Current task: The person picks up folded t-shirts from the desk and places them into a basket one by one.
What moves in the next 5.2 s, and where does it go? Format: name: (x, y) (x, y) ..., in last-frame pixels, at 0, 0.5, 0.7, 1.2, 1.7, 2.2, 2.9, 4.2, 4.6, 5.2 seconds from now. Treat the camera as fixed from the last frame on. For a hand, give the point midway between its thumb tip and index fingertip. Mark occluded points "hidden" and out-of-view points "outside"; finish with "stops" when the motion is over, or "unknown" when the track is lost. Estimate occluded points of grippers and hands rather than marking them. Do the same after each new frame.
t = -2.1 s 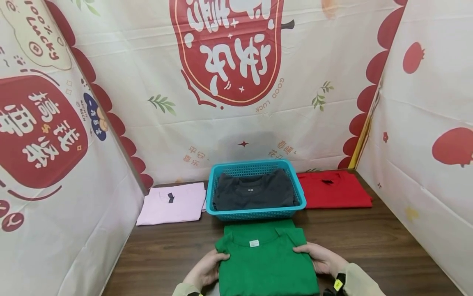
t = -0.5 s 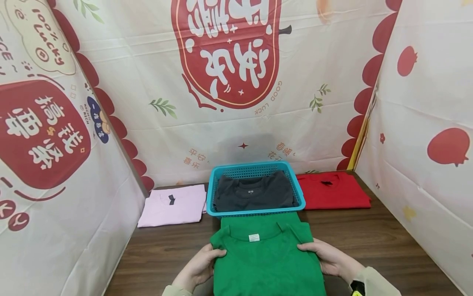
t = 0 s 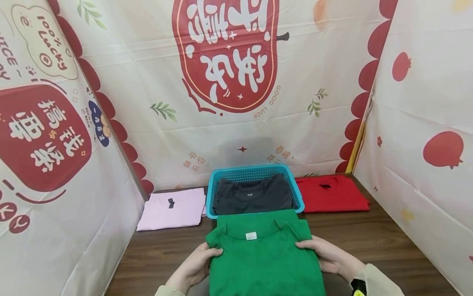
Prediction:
folded green t-shirt: (264, 257) (261, 242) (259, 235) (258, 216) (257, 205) (255, 197) (253, 191) (252, 186) (254, 186) (254, 190)
left hand: (231, 244) (231, 231) (231, 226) (231, 208) (232, 198) (232, 191) (232, 184) (230, 179) (231, 182) (235, 185)
right hand: (303, 238) (297, 224) (295, 218) (292, 200) (291, 192) (288, 185) (287, 176) (282, 173) (281, 174) (282, 179)

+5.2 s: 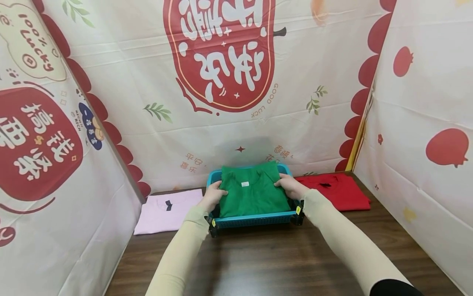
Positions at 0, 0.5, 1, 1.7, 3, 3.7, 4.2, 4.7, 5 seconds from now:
left hand: (233, 186) (235, 188) (237, 193) (230, 193) (236, 188) (182, 195) (167, 215) (167, 226) (168, 228)
right hand: (281, 179) (281, 181) (282, 183) (284, 181) (281, 179) (218, 206) (198, 237) stops

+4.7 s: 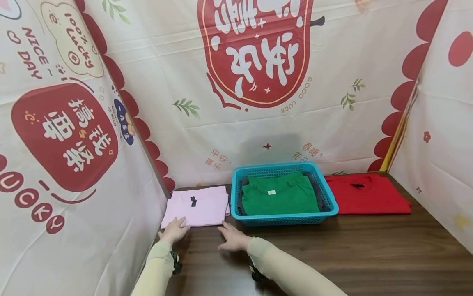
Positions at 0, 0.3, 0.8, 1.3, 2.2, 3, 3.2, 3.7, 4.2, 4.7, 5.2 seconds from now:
folded pink t-shirt: (197, 207) (197, 207) (197, 207) (197, 207) (197, 217) (196, 230) (195, 235) (195, 243) (196, 253) (196, 260) (198, 261)
left hand: (194, 222) (195, 224) (198, 224) (198, 227) (198, 239) (196, 254) (196, 259) (195, 270) (196, 280) (197, 289) (191, 267)
right hand: (225, 237) (226, 237) (228, 235) (226, 233) (226, 244) (226, 258) (227, 264) (230, 276) (232, 288) outside (225, 275)

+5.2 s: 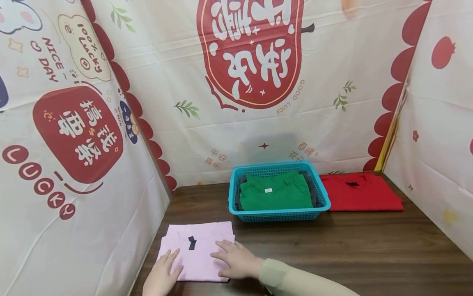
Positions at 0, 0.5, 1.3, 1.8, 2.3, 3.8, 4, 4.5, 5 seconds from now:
folded pink t-shirt: (197, 252) (197, 252) (205, 255) (222, 257) (243, 258) (288, 257) stops
left hand: (190, 259) (193, 258) (202, 263) (218, 266) (239, 269) (278, 265) (264, 249) (245, 243) (252, 245)
right hand: (221, 266) (218, 264) (228, 270) (247, 274) (271, 276) (319, 263) (324, 246) (336, 252) (330, 253)

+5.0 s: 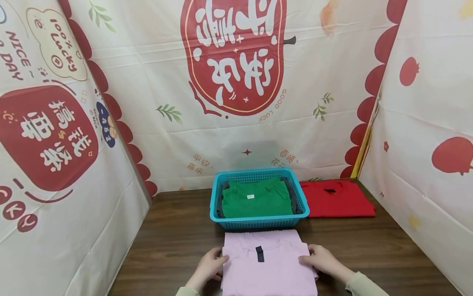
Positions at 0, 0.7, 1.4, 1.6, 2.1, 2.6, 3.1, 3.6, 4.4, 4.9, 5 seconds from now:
folded pink t-shirt: (267, 262) (268, 263) (269, 264) (269, 264) (269, 265) (269, 265) (268, 264) (268, 262) (267, 249) (266, 233) (265, 231)
left hand: (233, 252) (243, 257) (244, 257) (245, 258) (244, 259) (243, 258) (241, 257) (239, 255) (237, 243) (237, 229) (237, 227)

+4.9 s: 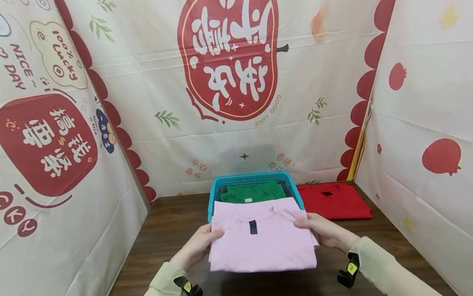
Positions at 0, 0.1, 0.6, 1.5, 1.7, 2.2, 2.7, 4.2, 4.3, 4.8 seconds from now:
folded pink t-shirt: (262, 235) (262, 233) (260, 221) (255, 202) (255, 199) (254, 193) (254, 190) (254, 196) stops
left hand: (234, 231) (234, 229) (234, 218) (231, 200) (229, 198) (229, 191) (230, 188) (234, 192) stops
right hand: (300, 222) (299, 219) (296, 208) (290, 190) (290, 187) (289, 181) (287, 178) (287, 184) stops

